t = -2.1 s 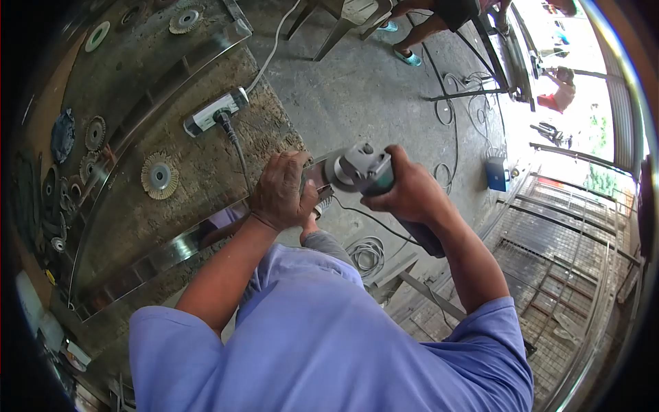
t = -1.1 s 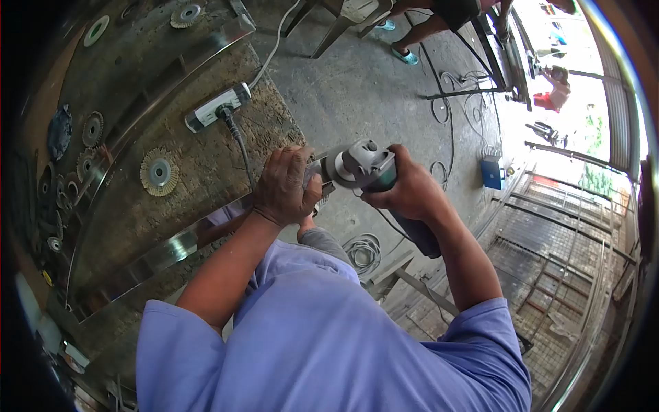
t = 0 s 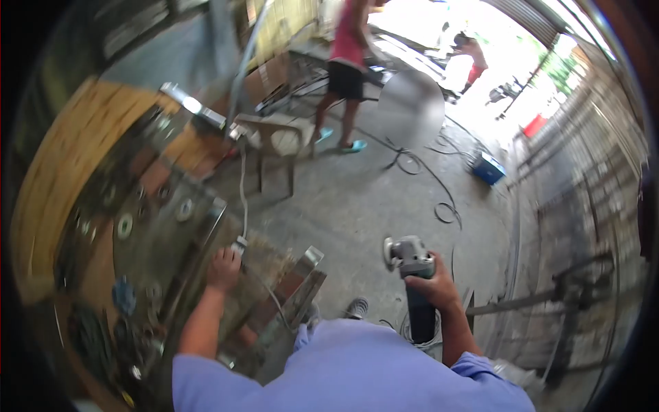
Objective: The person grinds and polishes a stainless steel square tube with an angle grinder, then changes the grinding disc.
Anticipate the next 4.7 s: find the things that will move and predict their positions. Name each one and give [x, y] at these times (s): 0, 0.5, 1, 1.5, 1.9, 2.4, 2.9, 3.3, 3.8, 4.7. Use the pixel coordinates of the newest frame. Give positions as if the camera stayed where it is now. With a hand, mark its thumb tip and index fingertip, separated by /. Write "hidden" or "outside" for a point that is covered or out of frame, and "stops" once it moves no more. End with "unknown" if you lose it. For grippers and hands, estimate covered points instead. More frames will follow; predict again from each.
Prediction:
green angle grinder: [416, 276] [416, 287] [421, 274] [444, 277] [431, 259] [367, 256] [360, 251] [411, 274] [346, 239] [243, 276]
stainless steel square tube: [278, 299] [278, 299] [278, 299] [278, 299] [278, 299] [278, 299] [278, 299] [278, 299] [278, 299] [225, 354]
black power plug with cord: [233, 255] [232, 253] [217, 256] [207, 267] [225, 288] [245, 309] [323, 270] [145, 137] [122, 316] hidden
left hand: [235, 262]/[235, 252] [230, 250]/[230, 249] [216, 264]/[211, 261] [213, 266]/[208, 261] [231, 279]/[207, 269] [249, 302]/[225, 287] [332, 281]/[327, 261] [151, 118]/[174, 131] [129, 314]/[126, 324] [265, 333]/[250, 314]
right hand: [408, 282]/[422, 254] [408, 293]/[426, 269] [418, 278]/[430, 255] [446, 274]/[450, 254] [440, 257]/[434, 237] [392, 253]/[357, 233] [396, 243]/[346, 229] [454, 275]/[407, 244] [381, 226]/[336, 209] [259, 283]/[249, 267]

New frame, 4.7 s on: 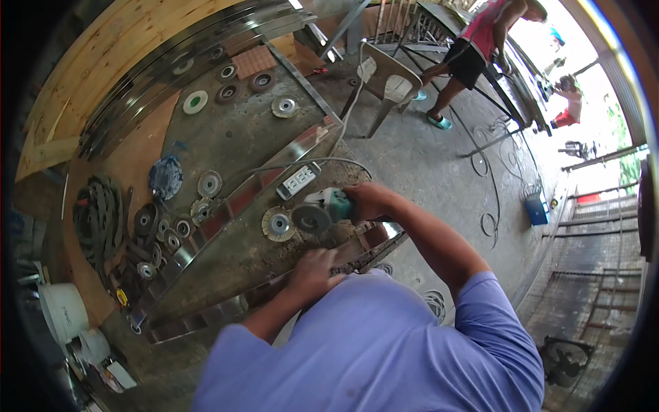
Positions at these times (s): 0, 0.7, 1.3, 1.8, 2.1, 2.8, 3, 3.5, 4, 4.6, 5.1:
green angle grinder: [336, 207] [318, 211] [325, 213] stops
stainless steel square tube: [283, 286] [309, 271] [282, 301] [411, 313] [466, 299] [524, 222] [538, 213] [549, 185] [553, 132] [528, 77] [524, 75]
left hand: [342, 278]/[333, 251] [272, 298]/[264, 285] [248, 346]/[235, 331] [380, 344]/[369, 329] [465, 319]/[458, 301] [529, 275]/[530, 275] [544, 243]/[547, 240] [503, 177]/[495, 171] [499, 150]/[492, 150] [475, 127]/[469, 129] [479, 123]/[474, 125]
right hand: [357, 223]/[349, 201] [349, 230]/[345, 210] [365, 239]/[361, 223] [459, 298]/[458, 275] [481, 301]/[481, 292] [514, 288]/[518, 280] [531, 265]/[532, 263] [550, 218]/[549, 219] [559, 158]/[559, 157] [535, 91]/[537, 90] [527, 89]/[529, 85]

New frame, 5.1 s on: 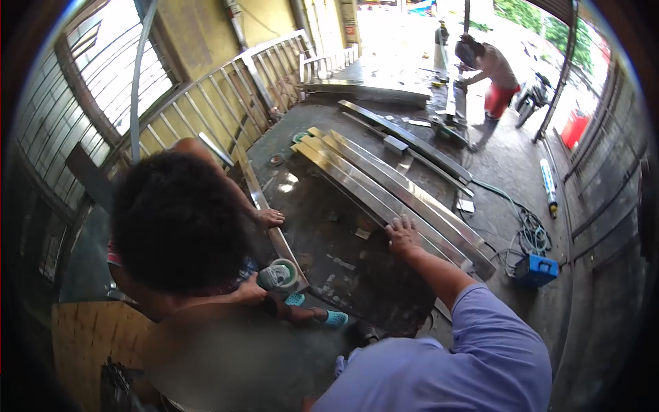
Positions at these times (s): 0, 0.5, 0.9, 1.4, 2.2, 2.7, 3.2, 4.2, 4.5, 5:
stainless steel square tube: [371, 204] [399, 226] [399, 226] [399, 226] hidden hidden hidden hidden hidden hidden
left hand: [321, 387]/[318, 391] [355, 401]/[350, 402] outside outside outside unknown
right hand: [387, 242]/[388, 225] [440, 363]/[438, 355] [489, 383]/[487, 383] [435, 393]/[437, 389] outside unknown

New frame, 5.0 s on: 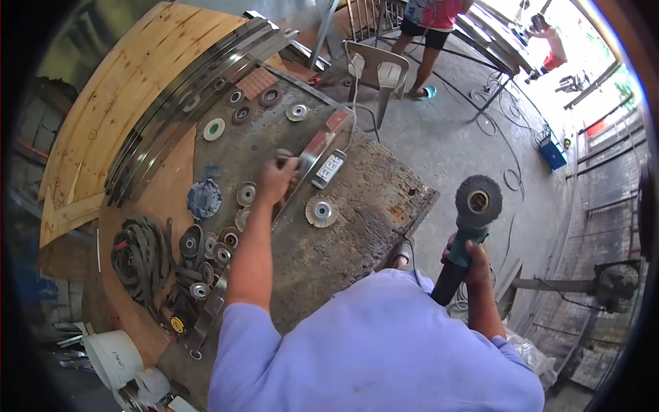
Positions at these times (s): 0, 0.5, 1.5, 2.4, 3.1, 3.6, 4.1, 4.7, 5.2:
green angle grinder: [463, 245] [483, 235] [489, 212] [512, 226] [468, 222] [467, 214] [465, 200] [468, 194] [467, 190]
stainless steel square tube: [276, 211] [276, 211] [301, 171] [337, 254] [348, 259] stops
black power plug with cord: [282, 160] [331, 151] [357, 166] stops
left hand: [295, 161]/[293, 164] [330, 157]/[328, 151] [328, 165]/[322, 140] [371, 256]/[360, 239] [401, 228]/[391, 216] stops
right hand: [469, 243]/[455, 237] [497, 229]/[482, 230] [506, 200]/[489, 203] [535, 216]/[515, 202] [469, 221]/[468, 191] [466, 216]/[461, 183] [461, 203]/[455, 175] [464, 200]/[456, 172] [462, 195]/[456, 168]

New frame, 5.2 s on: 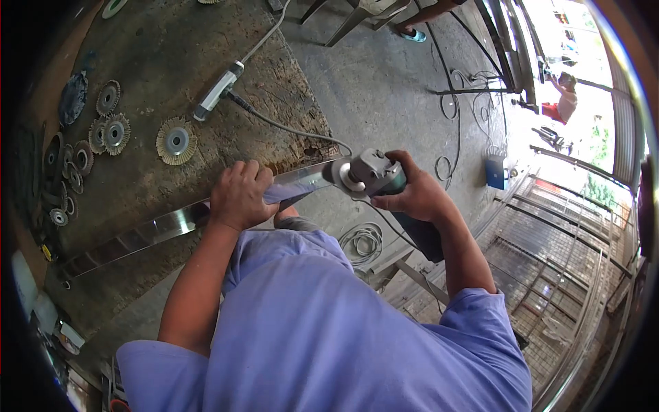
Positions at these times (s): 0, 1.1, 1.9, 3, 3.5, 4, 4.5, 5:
green angle grinder: [389, 185] [389, 199] [386, 216] [391, 205] [390, 196] [392, 200] [388, 192] [390, 200]
right hand: [376, 203]/[389, 156] [377, 217]/[389, 168] [372, 230]/[389, 185] [375, 215]/[387, 174] [376, 209]/[388, 168] [377, 214]/[390, 171] [373, 208]/[389, 164] [377, 216]/[389, 170]

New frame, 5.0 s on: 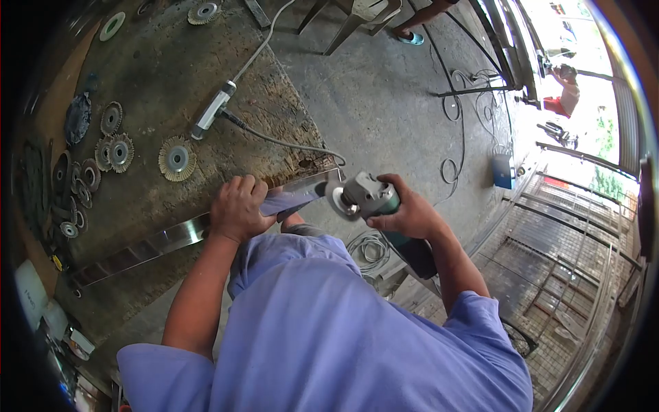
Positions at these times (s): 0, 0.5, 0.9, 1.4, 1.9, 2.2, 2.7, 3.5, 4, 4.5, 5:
green angle grinder: [383, 208] [388, 236] [404, 284] [381, 269] [368, 254] [358, 246] [355, 237] [358, 227] [355, 209] [357, 205] [359, 212]
stainless steel square tube: [201, 228] [209, 226] [229, 225] [266, 212] [279, 202] stops
left hand: [271, 214]/[260, 191] [272, 213]/[261, 194] [268, 221]/[272, 184] [296, 235]/[309, 217] [363, 256]/[363, 296] [352, 262]/[354, 286] [348, 260]/[354, 277] [353, 242]/[363, 272] [349, 223]/[373, 249] [353, 219]/[371, 255] [353, 225]/[372, 261]
right hand: [369, 225]/[381, 178] [376, 248]/[387, 209] [393, 287]/[416, 260] [364, 277]/[397, 252] [356, 265]/[390, 242] [348, 258]/[383, 234] [340, 248]/[379, 223] [349, 244]/[383, 217] [354, 226]/[385, 199] [351, 228]/[385, 201] [349, 230]/[385, 207]

